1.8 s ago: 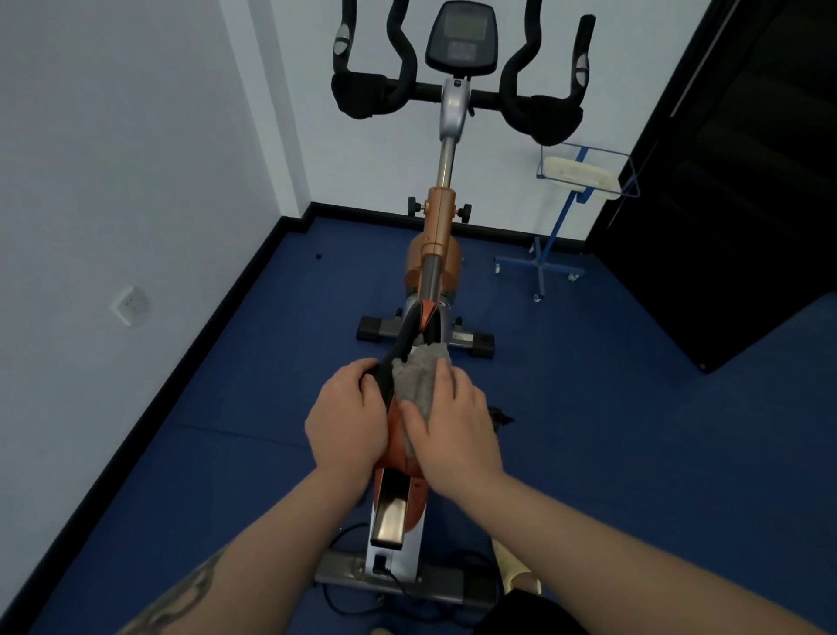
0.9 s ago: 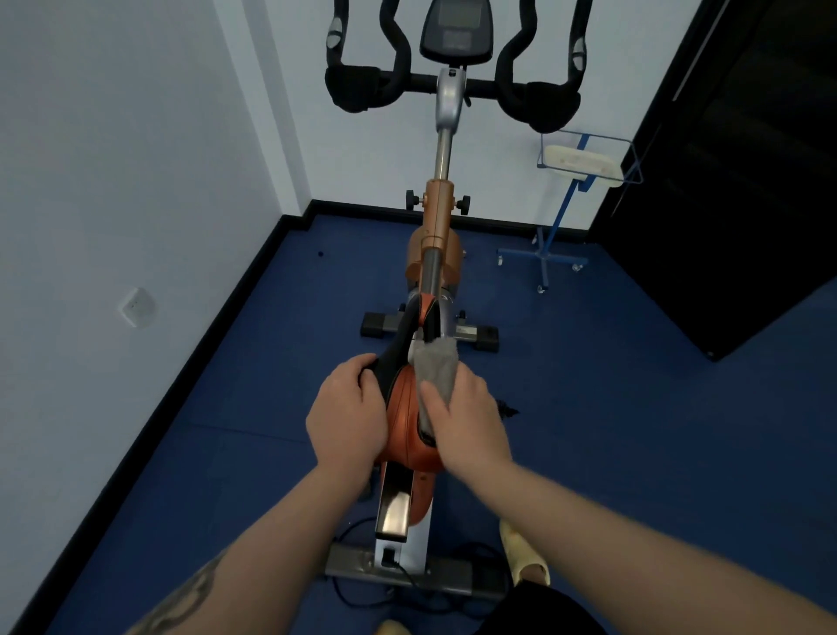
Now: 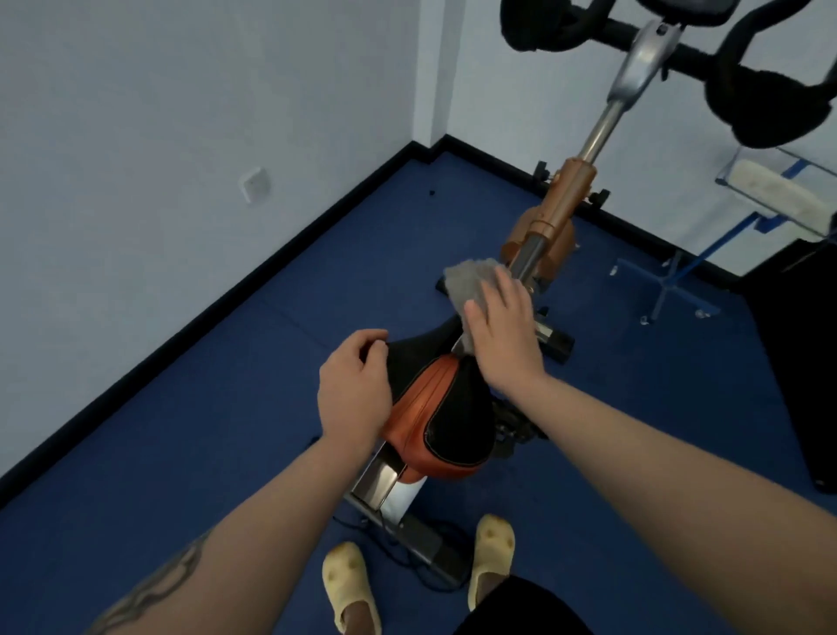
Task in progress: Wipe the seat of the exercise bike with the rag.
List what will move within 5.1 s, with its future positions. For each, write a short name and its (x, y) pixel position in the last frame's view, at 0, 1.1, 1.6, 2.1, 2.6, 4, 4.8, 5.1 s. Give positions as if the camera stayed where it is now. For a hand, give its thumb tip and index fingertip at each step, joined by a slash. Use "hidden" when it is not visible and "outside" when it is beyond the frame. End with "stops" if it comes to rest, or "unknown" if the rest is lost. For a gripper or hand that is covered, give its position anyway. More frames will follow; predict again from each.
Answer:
gray rag: (471, 288) (462, 351) (454, 378) (463, 358) (487, 332) (367, 346) (340, 365) (428, 322)
left hand: (373, 340)/(387, 330) (376, 347)/(392, 336) (404, 330)/(419, 329) (402, 331)/(419, 328) (402, 332)/(419, 326) (405, 416)/(369, 361) (413, 418)/(396, 368) (419, 416)/(372, 338)
right hand: (472, 297)/(482, 273) (447, 364)/(497, 337) (433, 395)/(489, 367) (454, 371)/(499, 351) (475, 339)/(496, 347) (366, 336)/(373, 346) (330, 362)/(347, 375) (420, 310)/(451, 330)

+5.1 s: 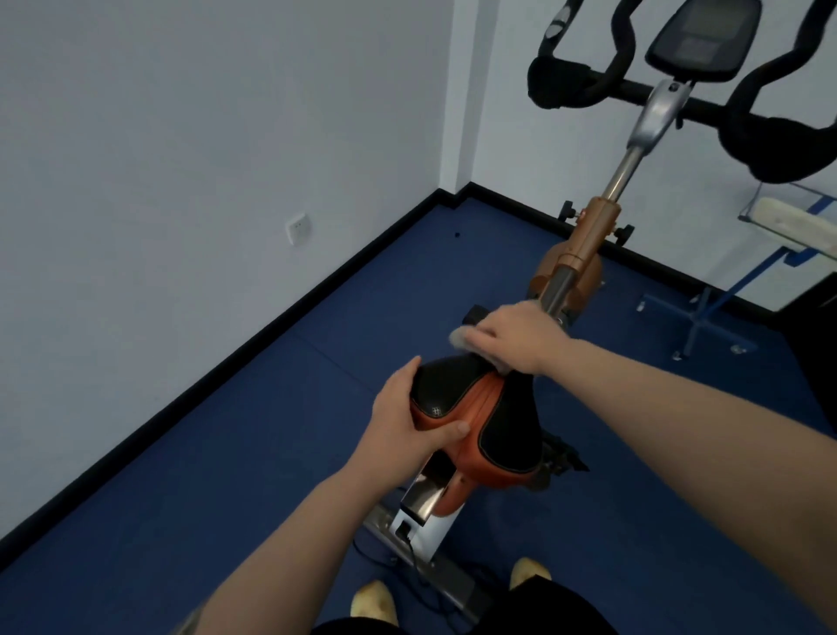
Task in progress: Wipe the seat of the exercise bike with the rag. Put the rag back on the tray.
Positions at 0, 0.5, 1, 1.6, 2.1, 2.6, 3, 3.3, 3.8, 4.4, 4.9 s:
gray rag: (471, 342) (515, 377) (587, 482) outside outside outside outside outside outside outside outside
left hand: (469, 424)/(422, 354) (463, 413)/(437, 355) (599, 524)/(621, 426) outside outside outside outside outside outside outside outside
right hand: (464, 329)/(492, 349) (513, 392)/(529, 361) (598, 423)/(569, 432) outside outside outside outside outside outside outside outside

